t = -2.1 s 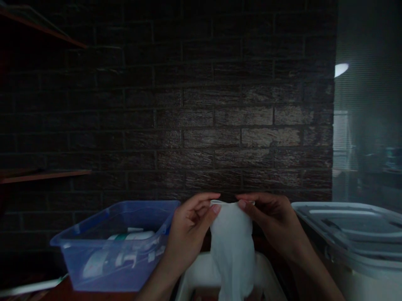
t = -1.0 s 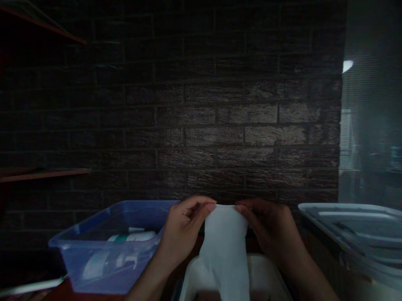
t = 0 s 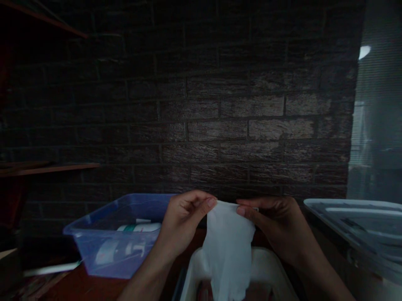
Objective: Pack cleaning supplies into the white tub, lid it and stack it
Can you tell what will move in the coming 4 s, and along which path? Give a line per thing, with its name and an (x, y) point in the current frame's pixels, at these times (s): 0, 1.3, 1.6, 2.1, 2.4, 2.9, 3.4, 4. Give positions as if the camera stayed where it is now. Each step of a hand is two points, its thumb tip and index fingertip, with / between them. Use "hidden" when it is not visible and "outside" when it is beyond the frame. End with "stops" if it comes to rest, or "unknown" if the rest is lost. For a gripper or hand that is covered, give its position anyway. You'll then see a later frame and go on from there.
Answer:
white disposable glove: (229, 249) (235, 263) (246, 253) (250, 251) (232, 248) (223, 239) (211, 216) (214, 202)
left hand: (216, 201)/(216, 204) (249, 240)/(248, 233) (266, 278)/(263, 259) (239, 214)/(243, 221) (225, 201)/(232, 207) (208, 190)/(212, 202) (173, 177)/(182, 174) (193, 163)/(199, 163)
right hand: (238, 211)/(235, 206) (240, 205)/(239, 215) (246, 200)/(246, 208) (240, 213)/(237, 206) (241, 196)/(242, 185) (227, 219)/(224, 210) (227, 217)/(233, 239) (223, 251)/(223, 245)

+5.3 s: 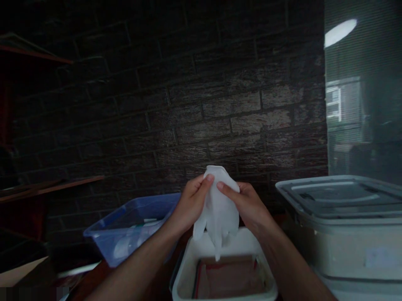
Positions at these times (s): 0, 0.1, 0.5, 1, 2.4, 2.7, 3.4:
white disposable glove: (218, 209) (219, 217) (226, 212) (232, 218) hidden (217, 213) (222, 224)
left hand: (213, 177)/(220, 183) (214, 183)/(220, 185) (215, 228)/(221, 242) (211, 241)/(221, 255) unknown
right hand: (219, 185)/(215, 192) (219, 184)/(216, 193) (233, 175)/(232, 187) (244, 171)/(239, 176) unknown

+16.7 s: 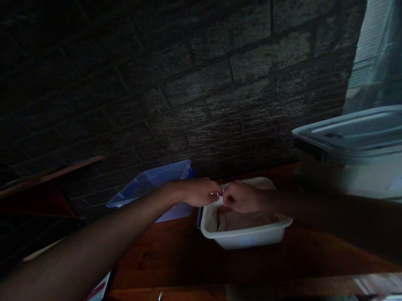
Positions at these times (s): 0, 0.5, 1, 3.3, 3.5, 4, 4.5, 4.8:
white bottle with teal label: hidden hidden hidden (160, 165) (160, 138) (230, 133) (226, 152) (227, 156)
right hand: (229, 203)/(225, 210) (209, 183)/(202, 185) (181, 186)/(176, 184) (182, 135)/(185, 131) (181, 138)/(191, 123) (236, 122)/(224, 127) (234, 136)/(221, 139) (238, 142)/(223, 146)

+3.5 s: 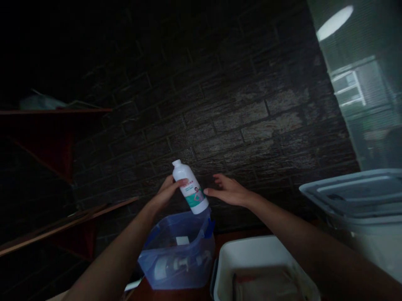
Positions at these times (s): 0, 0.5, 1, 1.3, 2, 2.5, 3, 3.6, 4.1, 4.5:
white bottle with teal label: (190, 188) (243, 189) (239, 205) (241, 208) (241, 212) (239, 210) (239, 209) (240, 209) (238, 209) (243, 208)
left hand: (190, 180)/(189, 178) (233, 188)/(230, 177) (232, 205)/(225, 190) (230, 208)/(230, 193) (229, 212)/(227, 202) (229, 211)/(227, 204) (231, 212)/(234, 199) (232, 213)/(234, 199) (230, 211)/(232, 199) (228, 208)/(233, 198)
right hand: (206, 191)/(213, 177) (245, 183)/(239, 183) (246, 193)/(236, 191) (250, 197)/(239, 198) (250, 202)/(238, 199) (247, 200)/(238, 199) (247, 197)/(236, 199) (247, 198)/(237, 202) (246, 201)/(234, 200) (249, 197)/(237, 200)

